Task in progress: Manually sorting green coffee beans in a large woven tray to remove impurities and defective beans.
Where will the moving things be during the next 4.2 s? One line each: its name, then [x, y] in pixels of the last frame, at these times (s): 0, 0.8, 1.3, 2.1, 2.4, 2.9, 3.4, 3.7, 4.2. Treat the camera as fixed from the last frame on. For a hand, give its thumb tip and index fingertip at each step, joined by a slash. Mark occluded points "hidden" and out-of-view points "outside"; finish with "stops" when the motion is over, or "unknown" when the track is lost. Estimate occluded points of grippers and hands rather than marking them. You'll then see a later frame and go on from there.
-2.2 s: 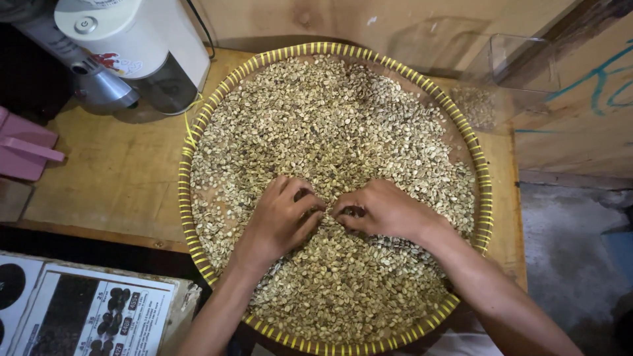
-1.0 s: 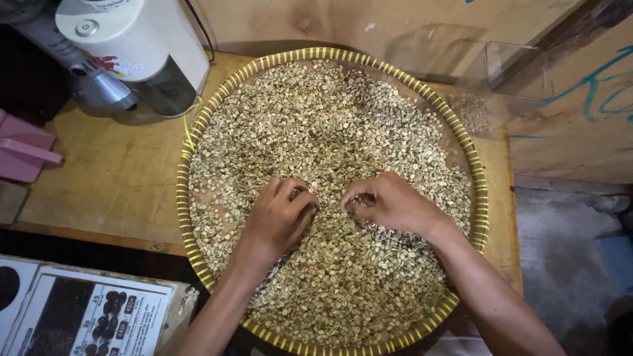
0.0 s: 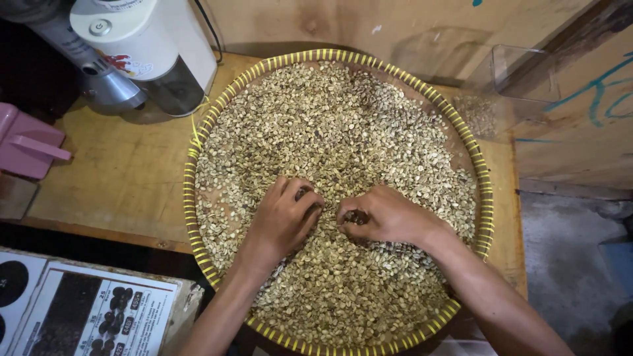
small bunch of green coffee beans: hidden hidden hidden hidden hidden hidden hidden [397, 169] [408, 158]
right hand: [348, 230]/[335, 216] [361, 182]/[367, 206] [344, 228]/[341, 224] [348, 238]/[335, 225] [351, 238]/[336, 225] [349, 238]/[338, 228] [356, 216]/[347, 208] [394, 155]/[392, 166] [402, 139]/[394, 153]

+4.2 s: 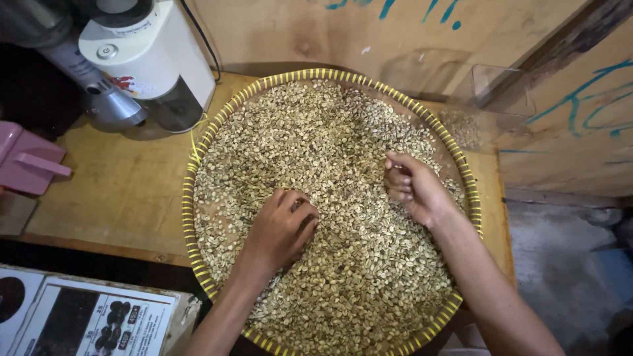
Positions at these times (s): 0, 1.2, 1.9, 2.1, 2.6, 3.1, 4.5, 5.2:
left hand: [314, 220]/[312, 217] [302, 213]/[304, 207] [304, 212]/[303, 207] [312, 219]/[308, 207] [299, 212]/[304, 211] [303, 213]/[307, 207] [303, 218]/[311, 215] [322, 222]/[325, 219]
right hand: [391, 152]/[385, 166] [385, 172]/[394, 172] [335, 215]/[342, 208] [355, 185]/[354, 175] [337, 235]/[321, 235] [352, 211]/[339, 196] [349, 216]/[341, 212] [342, 216]/[336, 211]

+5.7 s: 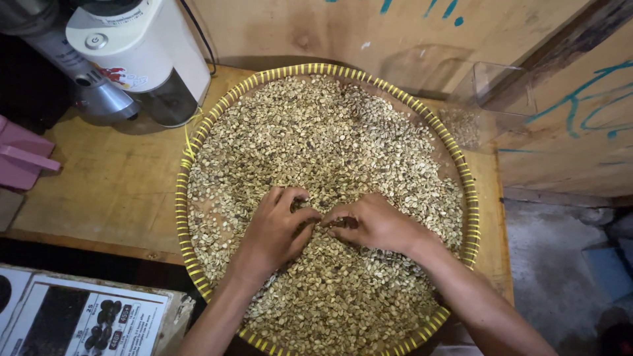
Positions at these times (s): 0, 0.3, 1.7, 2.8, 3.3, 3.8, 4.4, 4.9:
small bunch of green coffee beans: hidden hidden hidden hidden hidden hidden [359, 185] [373, 190]
right hand: [334, 235]/[327, 232] [335, 233]/[327, 230] [358, 203]/[348, 193] [362, 189]/[348, 174] [341, 201]/[333, 190] [345, 200]/[339, 194] [358, 184]/[354, 186] [365, 173]/[351, 177]

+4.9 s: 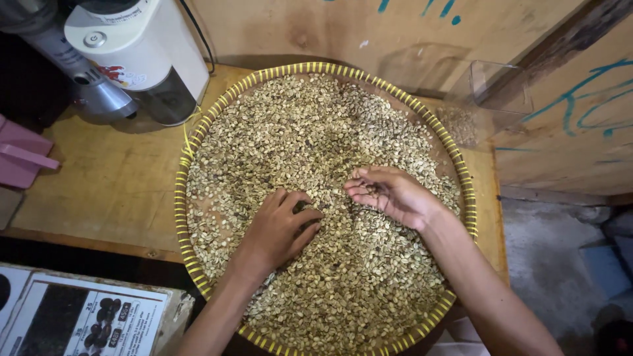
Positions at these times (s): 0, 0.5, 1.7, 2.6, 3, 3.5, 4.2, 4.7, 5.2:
left hand: [316, 226]/[319, 219] [316, 225]/[318, 219] [303, 210]/[309, 194] [305, 209]/[307, 196] [315, 218]/[318, 209] [314, 216]/[312, 212] [313, 215]/[312, 210] [314, 215]/[316, 213] [293, 205]/[301, 196]
right hand: [363, 171]/[349, 176] [372, 161]/[361, 171] [360, 183]/[348, 166] [390, 173]/[386, 165] [373, 181]/[367, 171] [367, 192]/[361, 182] [370, 207]/[361, 201] [373, 186]/[365, 173] [335, 217]/[322, 203]

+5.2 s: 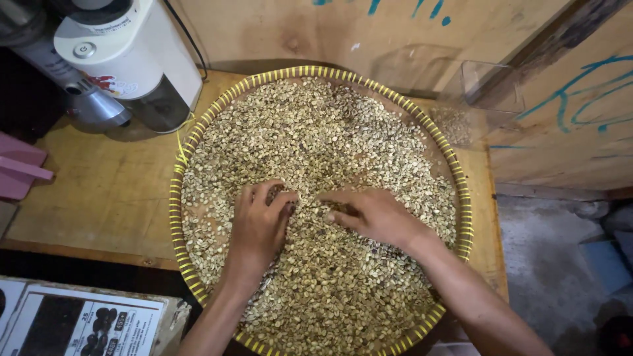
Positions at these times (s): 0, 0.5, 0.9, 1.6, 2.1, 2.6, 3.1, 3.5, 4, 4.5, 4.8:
left hand: [287, 210]/[295, 201] [298, 212]/[299, 210] [302, 216]/[302, 214] [300, 217]/[301, 214] [301, 219]/[305, 214] [291, 208]/[295, 202] [280, 208]/[279, 190] [297, 212]/[291, 201] [262, 187]/[275, 186] [265, 193]/[268, 193] [269, 196]/[269, 194]
right hand: [329, 221]/[315, 207] [334, 207]/[320, 201] [328, 208]/[321, 203] [318, 216]/[310, 208] [318, 219]/[313, 216] [323, 198]/[317, 205] [348, 170]/[358, 189] [330, 192]/[332, 206] [314, 242]/[323, 225] [298, 233]/[312, 218] [334, 188]/[345, 178]

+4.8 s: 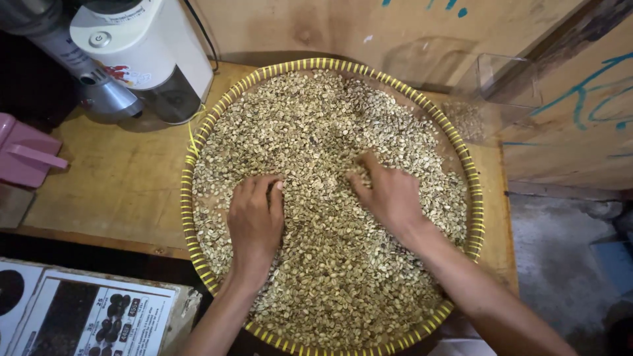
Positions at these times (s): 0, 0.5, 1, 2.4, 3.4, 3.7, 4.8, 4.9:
left hand: [281, 188]/[280, 185] [309, 212]/[305, 201] [313, 210]/[303, 194] [306, 211]/[303, 207] [315, 222]/[310, 210] [314, 212]/[311, 209] [292, 201]/[300, 195] [300, 201]/[301, 195]
right hand: [346, 181]/[357, 171] [327, 267]/[325, 223] [346, 174]/[366, 169] [331, 242]/[332, 242] [343, 200]/[348, 204] [346, 206]/[341, 197] [346, 212]/[332, 211] [352, 203]/[336, 195]

